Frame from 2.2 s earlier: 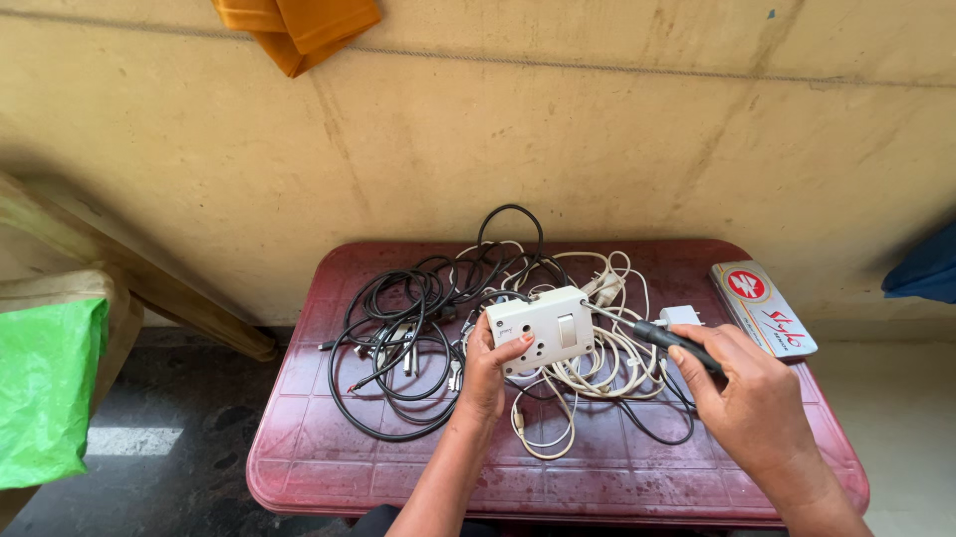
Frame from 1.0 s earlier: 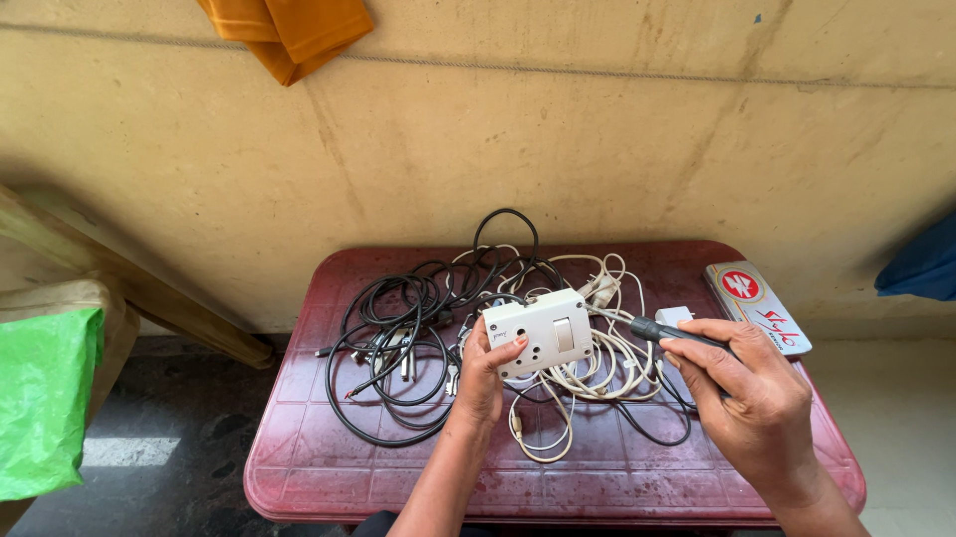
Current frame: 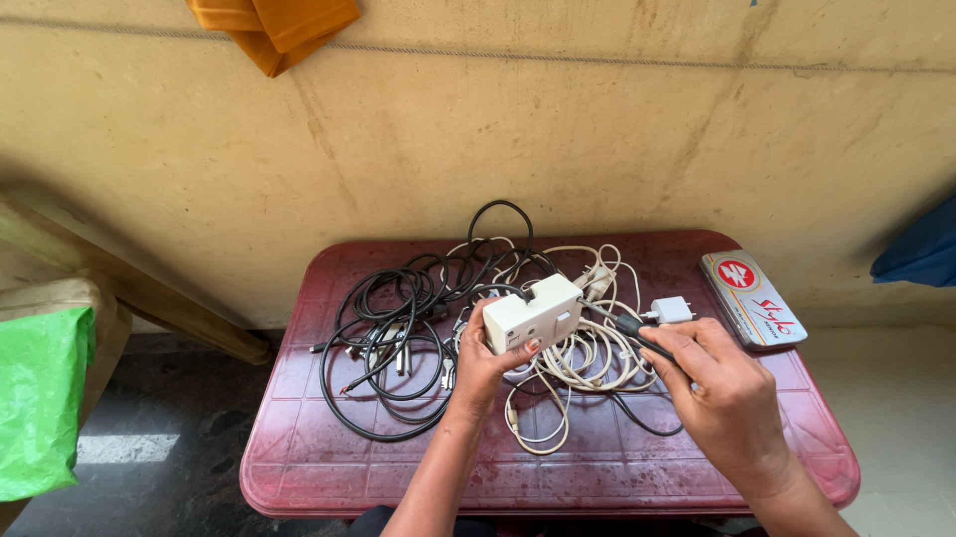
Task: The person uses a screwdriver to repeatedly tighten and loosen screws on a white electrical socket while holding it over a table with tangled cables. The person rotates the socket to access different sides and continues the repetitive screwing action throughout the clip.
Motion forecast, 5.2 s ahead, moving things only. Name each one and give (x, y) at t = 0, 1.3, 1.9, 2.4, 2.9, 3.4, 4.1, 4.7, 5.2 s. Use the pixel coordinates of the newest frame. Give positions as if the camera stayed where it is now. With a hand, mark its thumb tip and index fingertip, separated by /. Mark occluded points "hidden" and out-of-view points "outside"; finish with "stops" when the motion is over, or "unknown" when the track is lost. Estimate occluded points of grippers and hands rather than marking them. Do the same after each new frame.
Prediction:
black-handled screwdriver: (632, 327) (624, 327) (649, 320) (656, 326) (653, 323) (651, 312) (647, 313) (635, 308) (627, 300)
left hand: (539, 348)/(513, 306) (529, 341)/(503, 298) (535, 345)/(511, 302) (540, 345)/(516, 302) (535, 344)/(512, 302) (528, 340)/(507, 301) (534, 341)/(513, 300) (528, 331)/(505, 296) (527, 327)/(506, 303)
right hand: (648, 355)/(648, 329) (623, 356)/(630, 316) (649, 328)/(682, 328) (667, 321)/(684, 319) (683, 316)/(680, 311) (701, 308)/(687, 294) (689, 318)/(678, 311) (679, 336)/(664, 299) (677, 299)/(653, 293)

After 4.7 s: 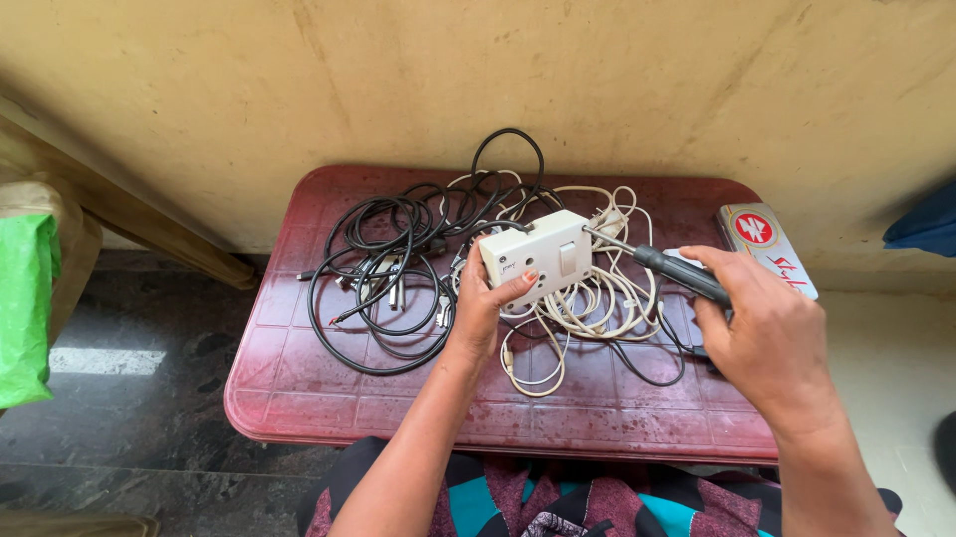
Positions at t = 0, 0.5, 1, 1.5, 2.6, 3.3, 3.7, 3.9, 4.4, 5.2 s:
white electrical socket box: (536, 257) (530, 263) (540, 266) (547, 271) (548, 272) (552, 274) (552, 274) (549, 270) stops
black-handled screwdriver: (657, 261) (642, 254) (665, 245) (669, 248) (700, 240) (672, 256) (672, 256) (663, 259) stops
left hand: (534, 279)/(511, 240) (533, 275)/(511, 248) (536, 277)/(519, 248) (542, 283)/(526, 254) (533, 276)/(524, 252) stops
right hand: (702, 294)/(692, 253) (698, 256)/(671, 247) (691, 263)/(709, 225) (711, 259)/(714, 246) (723, 261)/(726, 260) (696, 272)/(694, 267) (695, 272)/(696, 267) (687, 274)/(698, 257) (698, 266)/(713, 254) (698, 282)/(703, 256)

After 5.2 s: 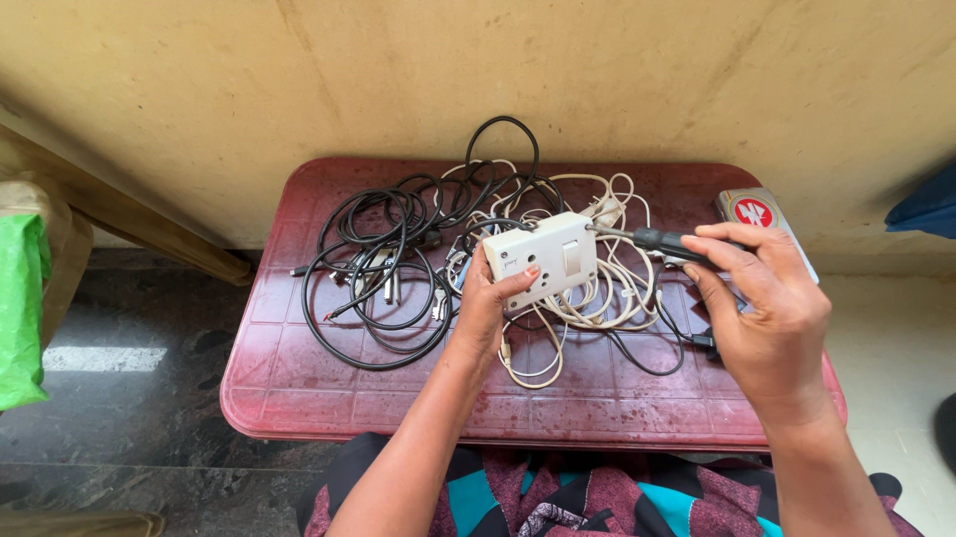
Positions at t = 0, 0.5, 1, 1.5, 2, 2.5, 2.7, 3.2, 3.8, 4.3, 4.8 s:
white electrical socket box: (541, 258) (544, 242) (541, 251) (507, 258) (494, 240) (498, 230) (503, 232) (505, 236) (506, 232) (511, 231) (524, 236)
black-handled screwdriver: (659, 240) (662, 248) (665, 251) (635, 235) (630, 232) (632, 233) (634, 233) (631, 231) (625, 232) (666, 209) (664, 237)
left hand: (535, 276)/(516, 238) (541, 265)/(520, 221) (531, 258)/(519, 229) (494, 272)/(479, 234) (480, 255)/(464, 221) (485, 246)/(466, 211) (493, 250)/(473, 211) (497, 251)/(478, 214) (492, 247)/(477, 213) (478, 235)/(479, 212) (487, 241)/(492, 217)
right hand: (694, 270)/(699, 243) (687, 267)/(707, 260) (687, 271)/(713, 247) (653, 252)/(666, 239) (660, 261)/(666, 237) (655, 262)/(671, 238) (661, 249)/(672, 233) (655, 248)/(671, 237) (656, 246)/(661, 245) (744, 218)/(717, 214) (710, 248)/(709, 245)

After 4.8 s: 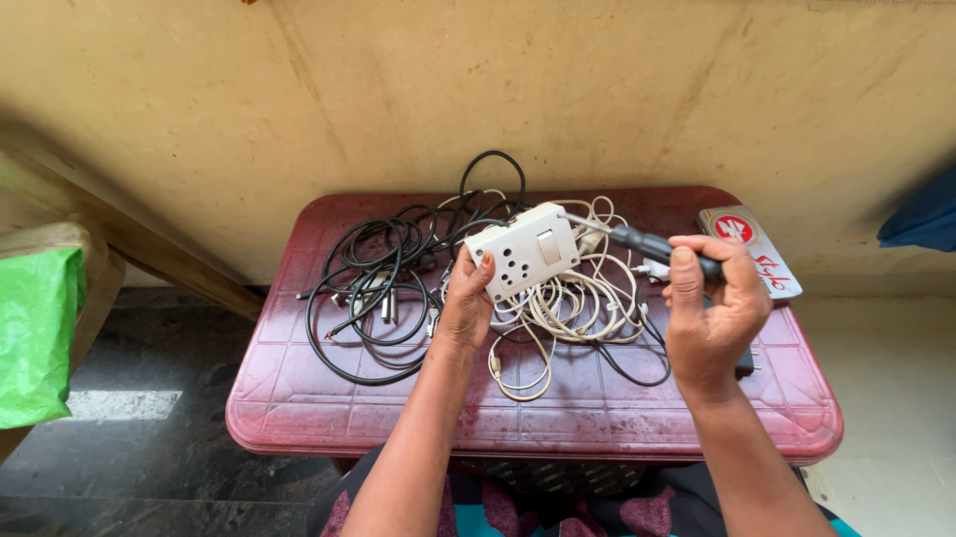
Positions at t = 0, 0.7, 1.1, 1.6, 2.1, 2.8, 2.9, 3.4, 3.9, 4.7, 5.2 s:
white electrical socket box: (523, 251) (525, 255) (524, 256) (523, 253) (518, 251) (505, 250) (503, 249) (517, 248) (519, 249) (506, 243) (502, 236)
black-handled screwdriver: (639, 240) (637, 241) (633, 239) (645, 242) (642, 246) (623, 220) (663, 215) (563, 274) (547, 282) (588, 273) (540, 326)
left hand: (488, 255)/(494, 234) (496, 260)/(496, 236) (511, 271)/(496, 238) (517, 291)/(497, 241) (509, 291)/(492, 238) (492, 273)/(478, 237) (489, 272)/(476, 237) (505, 276)/(492, 236) (511, 277)/(494, 239) (469, 247)/(476, 229) (468, 243)/(470, 226)
right hand: (679, 247)/(680, 246) (669, 243)/(674, 244) (663, 241)/(671, 235) (701, 229)/(688, 227) (719, 227)/(676, 241) (655, 244)/(661, 228) (685, 234)/(692, 220) (588, 300)/(590, 288) (570, 312)/(569, 297) (592, 287)/(595, 269) (544, 338)/(543, 313)

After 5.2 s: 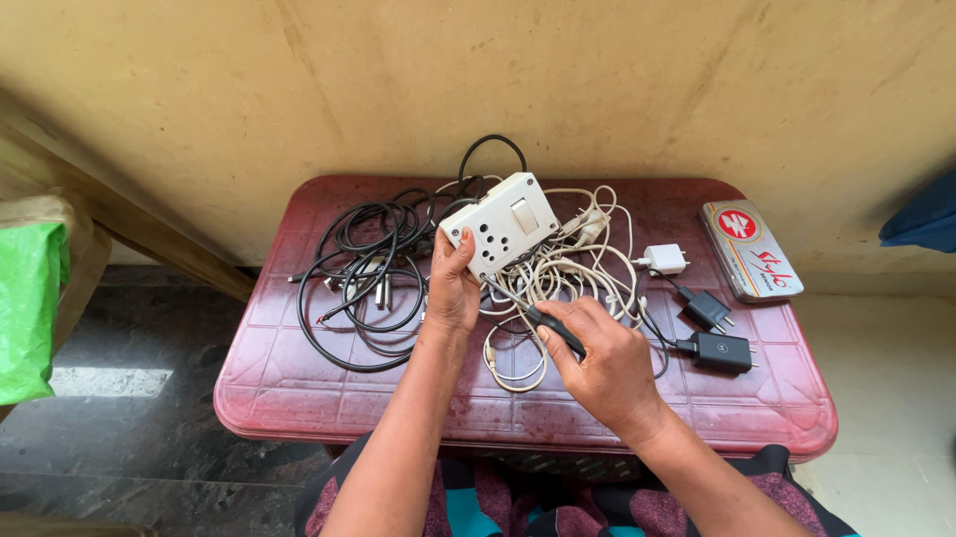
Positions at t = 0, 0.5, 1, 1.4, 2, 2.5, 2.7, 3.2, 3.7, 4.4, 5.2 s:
white electrical socket box: (500, 225) (500, 220) (497, 218) (485, 221) (469, 226) (478, 234) (479, 234) (494, 226) (480, 228) (474, 236) (495, 243)
black-handled screwdriver: (538, 318) (536, 319) (537, 315) (527, 307) (579, 279) (586, 278) (583, 278) (589, 277) (569, 288) (615, 255) (637, 252)
left hand: (466, 231)/(468, 213) (501, 242)/(472, 212) (501, 241)/(469, 212) (470, 232)/(455, 213) (426, 224)/(444, 212) (440, 231)/(450, 220) (447, 234)/(447, 217) (488, 265)/(467, 219) (463, 241)/(452, 216) (435, 233)/(443, 218) (467, 247)/(466, 221)
right hand: (541, 330)/(541, 305) (539, 335)/(539, 309) (544, 323)/(538, 311) (539, 323)/(529, 301) (580, 292)/(586, 270) (586, 291)/(592, 269) (584, 293)/(590, 271) (588, 285)/(588, 267) (584, 285)/(556, 284) (609, 273)/(617, 241) (633, 264)/(641, 235)

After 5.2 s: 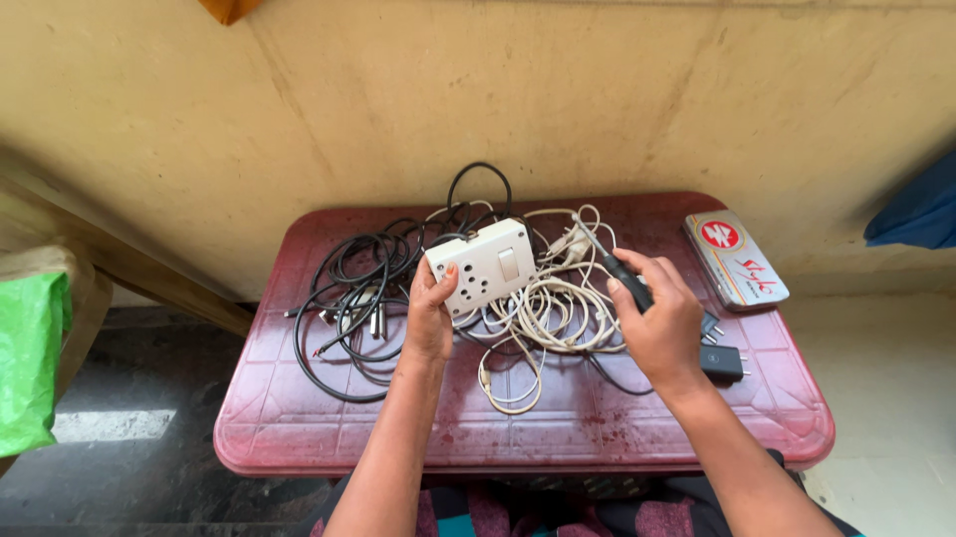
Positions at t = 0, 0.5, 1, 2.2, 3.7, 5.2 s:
white electrical socket box: (481, 265) (489, 272) (490, 268) (494, 267) (578, 286) (494, 285)
black-handled screwdriver: (615, 267) (585, 289) (579, 288) (609, 278) (643, 267) (591, 283)
left hand: (454, 271)/(452, 245) (468, 277)/(466, 252) (482, 290)/(466, 254) (474, 284)/(465, 252) (518, 304)/(511, 279) (486, 309)/(456, 271)
right hand: (613, 279)/(618, 251) (584, 304)/(587, 275) (586, 306)/(583, 278) (594, 300)/(615, 253) (611, 273)/(627, 249) (594, 296)/(602, 276)

